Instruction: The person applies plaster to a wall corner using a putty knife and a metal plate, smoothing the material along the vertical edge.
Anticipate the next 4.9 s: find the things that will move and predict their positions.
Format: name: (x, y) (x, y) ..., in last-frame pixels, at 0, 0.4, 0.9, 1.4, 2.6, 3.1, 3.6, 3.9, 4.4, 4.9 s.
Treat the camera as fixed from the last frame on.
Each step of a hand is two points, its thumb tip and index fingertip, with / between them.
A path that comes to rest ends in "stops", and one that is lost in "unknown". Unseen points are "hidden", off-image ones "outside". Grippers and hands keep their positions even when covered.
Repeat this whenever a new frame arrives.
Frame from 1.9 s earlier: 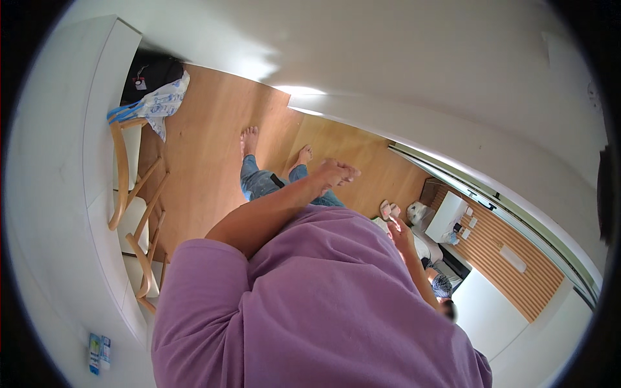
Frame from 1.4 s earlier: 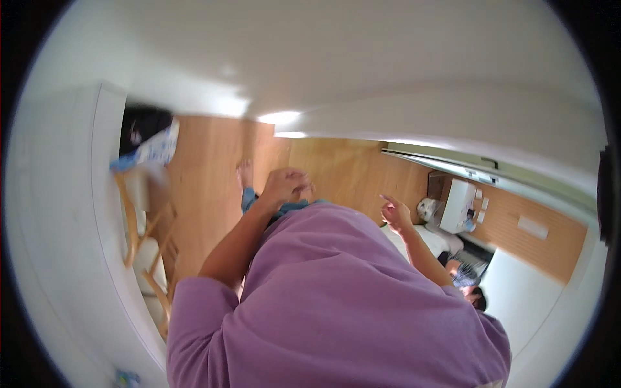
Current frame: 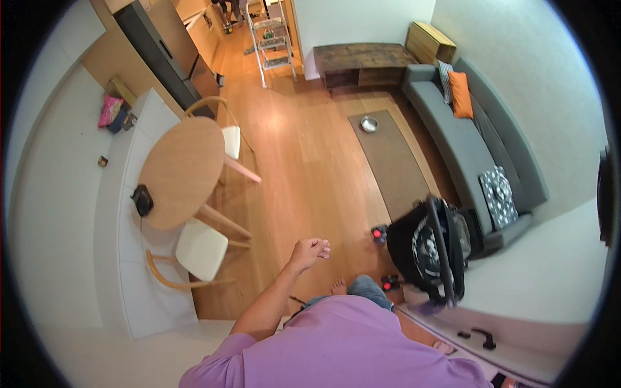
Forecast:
left hand: (326, 242)/(328, 247) (245, 121)/(268, 113) (229, 63)/(242, 62) (208, 82)/(211, 88) (214, 42)/(215, 44) (223, 12)/(224, 13) outside outside outside outside
right hand: (396, 311)/(396, 311) (379, 205)/(378, 213) (337, 80)/(338, 83) (295, 78)/(297, 80) (244, 12)/(246, 14) (258, 14)/(260, 16) outside/(254, 1) outside outside (265, 2)/(269, 2)

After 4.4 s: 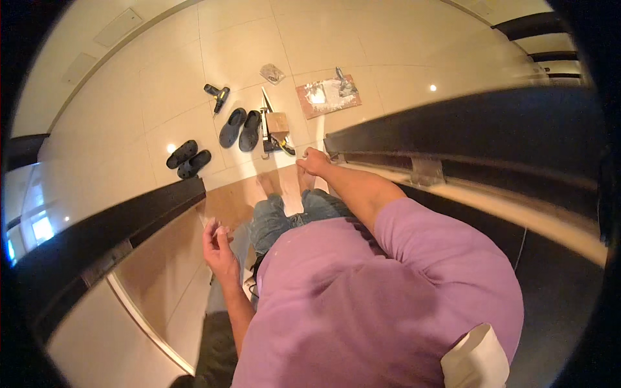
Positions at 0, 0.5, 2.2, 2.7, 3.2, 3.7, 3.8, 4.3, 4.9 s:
wide putty knife: (343, 85) (343, 85) (324, 94) (307, 79) (242, 110) (231, 269) (241, 295) (288, 366) outside
rectangular metal scraper plate: (315, 94) (315, 94) (328, 82) (333, 83) (319, 118) (249, 174) (233, 206) (235, 349) (262, 376)
left hand: (220, 229)/(216, 220) (312, 129)/(310, 119) (325, 102)/(322, 103) (293, 82)/(294, 93) (237, 142)/(241, 149) (261, 287)/(262, 278) (272, 306)/(272, 296) (301, 363)/(297, 356) outside/(328, 387)
right hand: (297, 163)/(307, 156) (319, 113)/(333, 113) (328, 90)/(326, 88) (328, 87)/(333, 89) (309, 110)/(313, 120) (232, 172)/(244, 184) (214, 206)/(232, 219) (226, 359)/(237, 352) (257, 383)/(259, 379)

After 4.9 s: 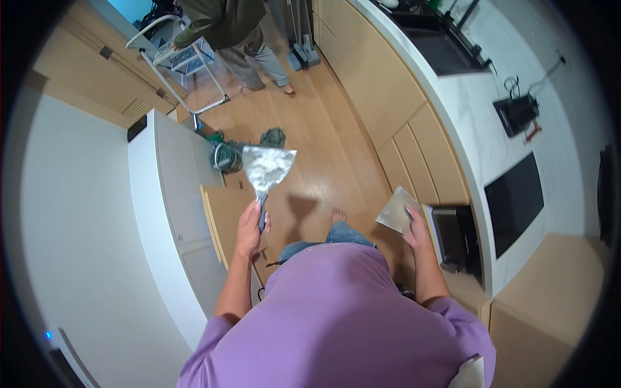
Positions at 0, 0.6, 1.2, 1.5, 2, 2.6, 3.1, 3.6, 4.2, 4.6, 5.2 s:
wide putty knife: (266, 174) (233, 62) (237, 14) outside outside (174, 9) outside outside outside outside outside
rectangular metal scraper plate: (398, 210) (333, 76) (267, 20) (254, 16) (240, 11) (207, 1) outside outside outside outside outside
left hand: (264, 201)/(273, 196) (228, 77)/(232, 80) (236, 18)/(239, 22) outside/(233, 2) outside (180, 6)/(183, 7) outside outside outside outside outside
right hand: (414, 203)/(405, 200) (334, 68)/(335, 74) (264, 16)/(269, 21) (250, 10)/(248, 15) (235, 12)/(238, 15) outside/(207, 2) outside outside outside outside outside

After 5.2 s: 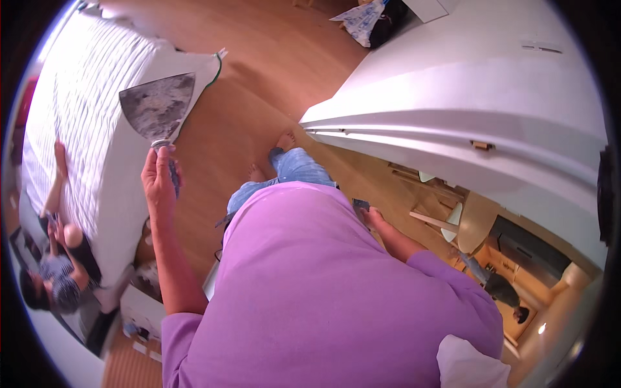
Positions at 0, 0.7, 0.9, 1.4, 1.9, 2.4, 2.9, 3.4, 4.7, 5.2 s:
wide putty knife: (159, 113) (183, 52) (185, 58) (173, 2) outside outside (221, 53) (201, 51) stops
rectangular metal scraper plate: (361, 207) (317, 243) (302, 255) (259, 286) (261, 267) (287, 189) (349, 90) (321, 119) stops
left hand: (163, 149)/(174, 149) (161, 81)/(168, 87) (156, 89)/(166, 94) (125, 42)/(139, 58) (139, 21)/(145, 36) outside (203, 64)/(197, 69) (198, 63)/(199, 64) (204, 61)/(200, 66) (204, 65)/(203, 67)
right hand: (358, 207)/(362, 211) (269, 250)/(273, 251) (233, 277)/(234, 278) (257, 287)/(258, 288) (265, 263)/(264, 266) (296, 186)/(290, 193) (353, 97)/(347, 92) (332, 122)/(327, 124) (329, 127)/(320, 129) (336, 127)/(327, 130)

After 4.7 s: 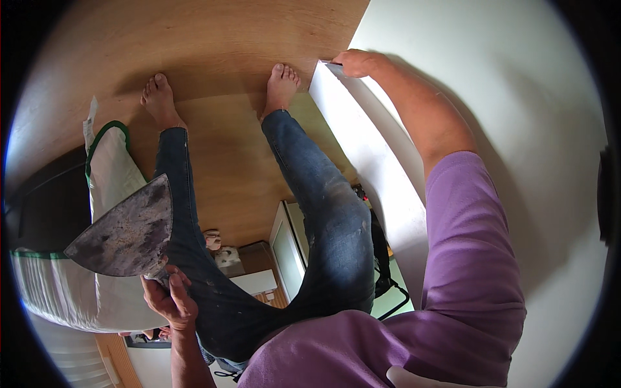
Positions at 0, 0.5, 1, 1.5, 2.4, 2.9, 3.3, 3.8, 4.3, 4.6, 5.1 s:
wide putty knife: (131, 236) (132, 229) (127, 235) (126, 232) (129, 234) (131, 233) (132, 228) (133, 223) (132, 230) (130, 228) (130, 222)
rectangular metal scraper plate: (331, 63) (335, 78) (328, 58) (328, 61) (320, 62) (320, 67) (323, 68) (333, 85) (326, 64) (323, 66) (328, 77)
left hand: (170, 274)/(162, 257) (171, 268)/(164, 252) (170, 274)/(160, 255) (168, 272)/(158, 253) (171, 271)/(160, 252) (171, 270)/(161, 249) (172, 265)/(161, 248) (173, 259)/(163, 242) (172, 263)/(162, 246) (171, 263)/(161, 246) (170, 259)/(161, 241)
right hand: (349, 69)/(335, 68) (365, 86)/(349, 84) (347, 61)/(339, 61) (344, 61)/(340, 59) (338, 62)/(331, 61) (342, 68)/(328, 66) (349, 72)/(332, 70) (360, 90)/(346, 88) (345, 70)/(340, 65) (338, 69)/(328, 64) (350, 81)/(334, 79)

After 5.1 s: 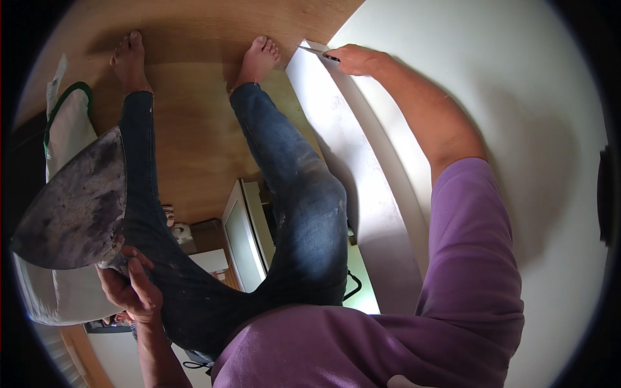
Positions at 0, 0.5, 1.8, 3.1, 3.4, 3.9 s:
wide putty knife: (80, 212) (87, 191) (76, 205) (97, 165) (90, 185) outside
rectangular metal scraper plate: (321, 54) (337, 82) (317, 43) (378, 170) (484, 233) outside
left hand: (128, 258)/(115, 235) (129, 242)/(123, 227) (124, 254)/(111, 230) (131, 220)/(131, 219) (113, 243)/(132, 221) outside
right hand: (345, 63)/(327, 59) (370, 97)/(348, 91) (336, 51)/(323, 45) (414, 189)/(393, 178) (485, 262)/(485, 240) outside

